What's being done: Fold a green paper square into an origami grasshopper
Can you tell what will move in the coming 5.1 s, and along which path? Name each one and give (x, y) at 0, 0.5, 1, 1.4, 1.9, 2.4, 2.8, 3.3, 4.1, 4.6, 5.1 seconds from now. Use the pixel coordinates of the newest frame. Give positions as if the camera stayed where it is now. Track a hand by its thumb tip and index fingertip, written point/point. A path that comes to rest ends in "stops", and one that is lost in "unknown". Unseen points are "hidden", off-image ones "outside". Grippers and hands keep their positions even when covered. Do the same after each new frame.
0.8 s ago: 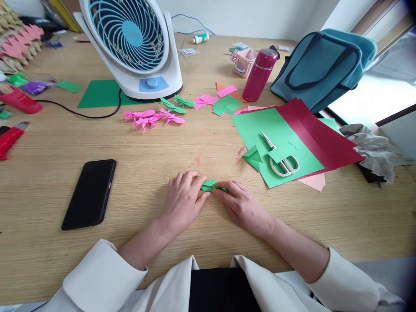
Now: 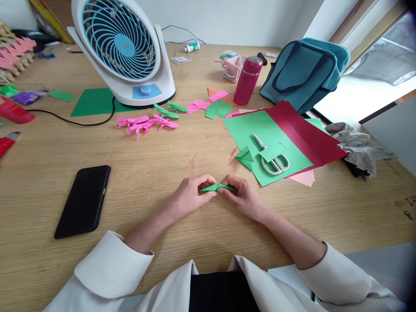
folded green origami paper: (216, 187) (212, 185) (214, 183) (215, 183) (215, 180) (213, 180) (213, 179) (212, 192) (211, 196) stops
left hand: (217, 192)/(216, 191) (214, 188)/(209, 187) (215, 188)/(211, 192) (218, 190)/(212, 193) (220, 190)/(211, 193) (216, 187)/(207, 191) (210, 187)/(205, 190) (207, 187)/(214, 187) (204, 205)/(212, 200) (206, 204)/(210, 203) (208, 199)/(210, 202)
right hand: (219, 190)/(223, 195) (217, 195)/(226, 198) (214, 196)/(225, 200) (214, 197)/(223, 202) (214, 196)/(225, 201) (210, 202)/(222, 207) (223, 190)/(222, 188) (213, 199)/(213, 194) (214, 200)/(214, 201) stops

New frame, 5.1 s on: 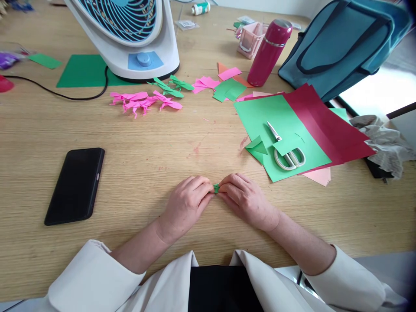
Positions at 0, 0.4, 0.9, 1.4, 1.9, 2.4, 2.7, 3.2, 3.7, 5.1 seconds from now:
left hand: (213, 192)/(214, 195) (207, 189)/(209, 194) (205, 191)/(210, 194) (204, 190)/(208, 195) (203, 190)/(206, 195) (203, 190)/(207, 194) (203, 190)/(206, 193) (201, 190)/(203, 195) (202, 197)/(215, 184) (215, 216)/(219, 190)
right hand: (219, 193)/(218, 195) (221, 190)/(221, 195) (223, 190)/(223, 194) (222, 190)/(224, 193) (222, 189)/(225, 191) (222, 188)/(225, 190) (222, 188)/(226, 190) (224, 187)/(226, 189) (223, 188)/(225, 190) (228, 188)/(220, 190)

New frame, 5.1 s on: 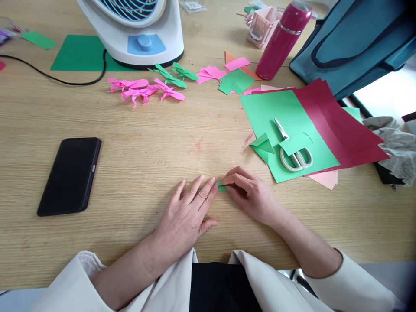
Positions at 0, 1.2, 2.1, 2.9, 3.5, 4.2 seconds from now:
left hand: (214, 215)/(220, 188) (228, 233)/(225, 191) (226, 222)/(223, 191) (222, 217)/(224, 192) stops
right hand: (230, 187)/(221, 188) (232, 202)/(221, 191) (238, 203)/(224, 193) (242, 196)/(226, 188) (236, 199)/(220, 188) (231, 202)/(220, 187)

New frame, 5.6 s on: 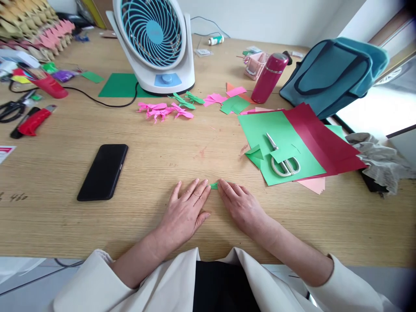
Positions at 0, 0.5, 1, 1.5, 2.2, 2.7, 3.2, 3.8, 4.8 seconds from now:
folded green origami paper: (214, 186) (211, 186) (215, 186) (227, 185) (225, 179) (233, 186) (230, 184) stops
left hand: (208, 210)/(211, 189) (204, 204)/(207, 187) (211, 187)/(210, 187) (227, 182)/(228, 174) (231, 179)/(226, 183) (233, 180)/(229, 185) (237, 184)/(226, 184) (232, 181)/(230, 181) (230, 181)/(227, 179)
right hand: (227, 199)/(217, 186) (226, 198)/(215, 187) (226, 194)/(218, 182) (228, 188)/(228, 192) (233, 185)/(234, 190) (237, 185)/(241, 185) (235, 179)/(234, 179) stops

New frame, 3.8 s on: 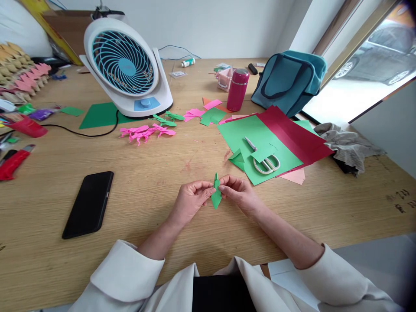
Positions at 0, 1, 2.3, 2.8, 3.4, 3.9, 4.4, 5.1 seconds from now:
folded green origami paper: (216, 192) (215, 191) (214, 188) (215, 187) (213, 187) (213, 188) (216, 187) (210, 185)
left hand: (217, 189)/(217, 189) (216, 189)/(214, 188) (215, 188)/(211, 189) (217, 191)/(213, 191) (216, 190)/(212, 193) (217, 189)/(213, 193) (217, 191)/(212, 197) (212, 186)/(210, 189)

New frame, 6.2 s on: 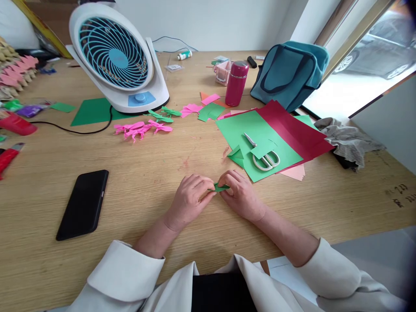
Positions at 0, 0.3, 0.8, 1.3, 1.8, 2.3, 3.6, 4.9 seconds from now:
right hand: (223, 187)/(220, 191) (220, 191)/(218, 193) (219, 192)/(219, 194) (219, 191)/(219, 195) (222, 190)/(223, 194) (225, 190)/(226, 194) (221, 190)/(223, 194) (229, 201)/(220, 194)

